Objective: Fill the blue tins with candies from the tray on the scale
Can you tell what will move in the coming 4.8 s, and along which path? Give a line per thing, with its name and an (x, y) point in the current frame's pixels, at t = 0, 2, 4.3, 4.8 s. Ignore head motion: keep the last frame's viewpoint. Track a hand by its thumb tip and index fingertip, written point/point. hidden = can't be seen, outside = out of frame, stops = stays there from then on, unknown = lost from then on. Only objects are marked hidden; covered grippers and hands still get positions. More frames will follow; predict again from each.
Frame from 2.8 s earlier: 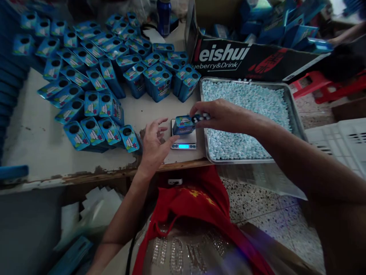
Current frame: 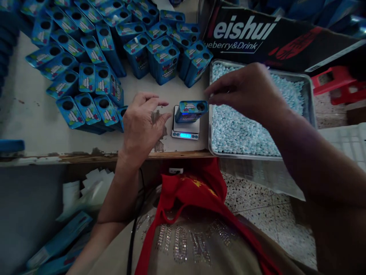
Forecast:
blue candy tin: (192, 111) outside outside outside
blue candy tin: (107, 112) (107, 112) hidden (155, 96)
blue candy tin: (90, 112) (90, 112) hidden (141, 98)
blue candy tin: (72, 114) (72, 114) hidden (128, 100)
handful of pale blue candies: hidden hidden (261, 107) (244, 112)
left hand: (171, 111)/(169, 106) outside unknown
right hand: (209, 101)/(205, 99) (157, 127)/(150, 127) (272, 92)/(271, 98) (248, 93)/(244, 110)

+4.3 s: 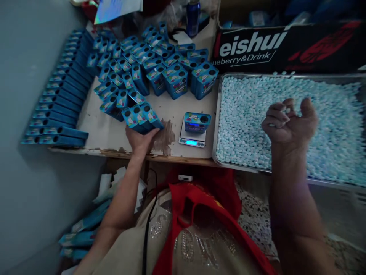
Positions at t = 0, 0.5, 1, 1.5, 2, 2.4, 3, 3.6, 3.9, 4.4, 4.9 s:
blue candy tin: (197, 123) (197, 123) (202, 118) (240, 110) (246, 109) (245, 106) (242, 105) (194, 121) stops
handful of pale blue candies: (281, 115) (250, 119) (232, 95) (288, 92) (296, 92) hidden hidden hidden hidden hidden hidden
handful of pale blue candies: hidden hidden hidden hidden hidden hidden hidden hidden (265, 131) (245, 123) (216, 112)
right hand: (295, 97)/(293, 104) (251, 100)/(251, 118) (251, 54)/(231, 89) (344, 28)/(289, 69) outside/(305, 79) outside/(309, 81) (342, 63)/(298, 84) (249, 122)/(249, 126) (258, 121)/(267, 128) (238, 127)/(235, 128) (213, 118)/(204, 119)

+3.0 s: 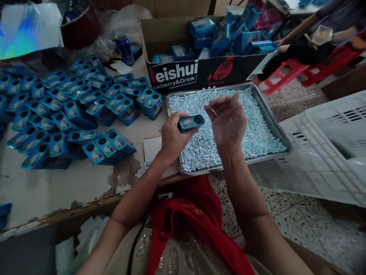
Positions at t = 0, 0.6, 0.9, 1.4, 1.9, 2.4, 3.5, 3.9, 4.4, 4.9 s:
blue candy tin: (190, 123) (156, 147) stops
handful of pale blue candies: hidden hidden (213, 140) (197, 138) (169, 137) (167, 140) (208, 137) (179, 137) (164, 141) hidden
left hand: (194, 131)/(188, 119) (158, 151)/(145, 136) (135, 150)/(127, 142) (144, 152)/(140, 147) (143, 160)/(139, 150) (136, 158)/(132, 145) (151, 154)/(156, 138) (145, 156)/(150, 138) (138, 155)/(140, 139) (148, 143)/(150, 143)
right hand: (230, 95)/(216, 107) (201, 133)/(203, 136) (206, 134)/(214, 137) (193, 143)/(191, 144) (169, 143)/(163, 146) (167, 142)/(163, 146) (204, 140)/(204, 138) (172, 148)/(171, 146) (165, 144)/(161, 147) (193, 148)/(194, 140)

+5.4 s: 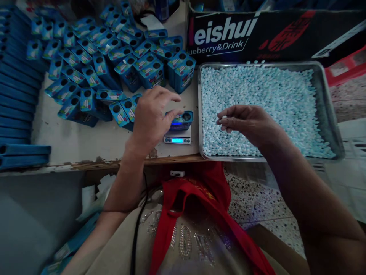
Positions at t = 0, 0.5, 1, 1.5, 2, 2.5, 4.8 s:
blue candy tin: (181, 119) (181, 119) (181, 119) (181, 119) (181, 119) (181, 119) (15, 148)
left hand: (179, 107)/(181, 104) (151, 110)/(148, 106) (153, 115)/(154, 109) (159, 119)/(162, 112) (160, 118)/(165, 113) (160, 119)/(165, 110) (15, 140)/(27, 138)
right hand: (214, 122)/(217, 119) (184, 115)/(190, 113) (191, 118)/(183, 118) (190, 100)/(177, 102) (184, 114)/(174, 110) (195, 106)/(187, 96) (188, 128)/(187, 125)

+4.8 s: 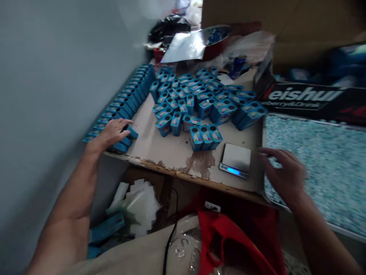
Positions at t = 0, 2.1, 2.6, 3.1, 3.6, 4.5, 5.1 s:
blue candy tin: (131, 132) hidden (159, 127) stops
blue candy tin: (215, 137) (215, 137) (215, 137) (215, 137) (257, 140) (274, 143) (301, 158)
handful of pale blue candies: hidden (349, 161) (341, 166) (317, 165) (345, 132) outside outside
left hand: (137, 128)/(136, 128) (259, 166)/(270, 167) (226, 160)/(233, 158) (230, 154)/(233, 139) (290, 149)/(290, 132) (313, 153)/(309, 136) (333, 169)/(332, 153)
right hand: (258, 157)/(257, 155) (344, 144)/(352, 153) (338, 155)/(347, 157) (300, 152)/(300, 156) (315, 142)/(322, 137) outside outside

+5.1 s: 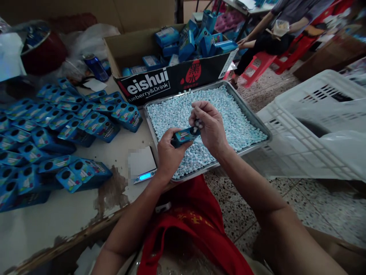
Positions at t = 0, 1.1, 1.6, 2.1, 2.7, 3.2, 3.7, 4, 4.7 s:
blue candy tin: (185, 137) (136, 161) (135, 164) (141, 161) (138, 163) (166, 145) (166, 138) (147, 140) (130, 166)
left hand: (191, 142)/(184, 133) (143, 166)/(133, 156) (130, 155)/(124, 153) (153, 152)/(146, 151) (146, 161)/(133, 149) (163, 144)/(171, 141) (163, 141)/(167, 137) (153, 147)/(137, 139) (124, 182)/(98, 173)
right hand: (191, 105)/(194, 108) (191, 151)/(192, 141) (194, 140)/(194, 138) (191, 148)/(188, 146) (179, 147)/(177, 146) (180, 129)/(176, 136) (181, 132)/(179, 130) (174, 140)/(174, 131) (180, 138)/(176, 131)

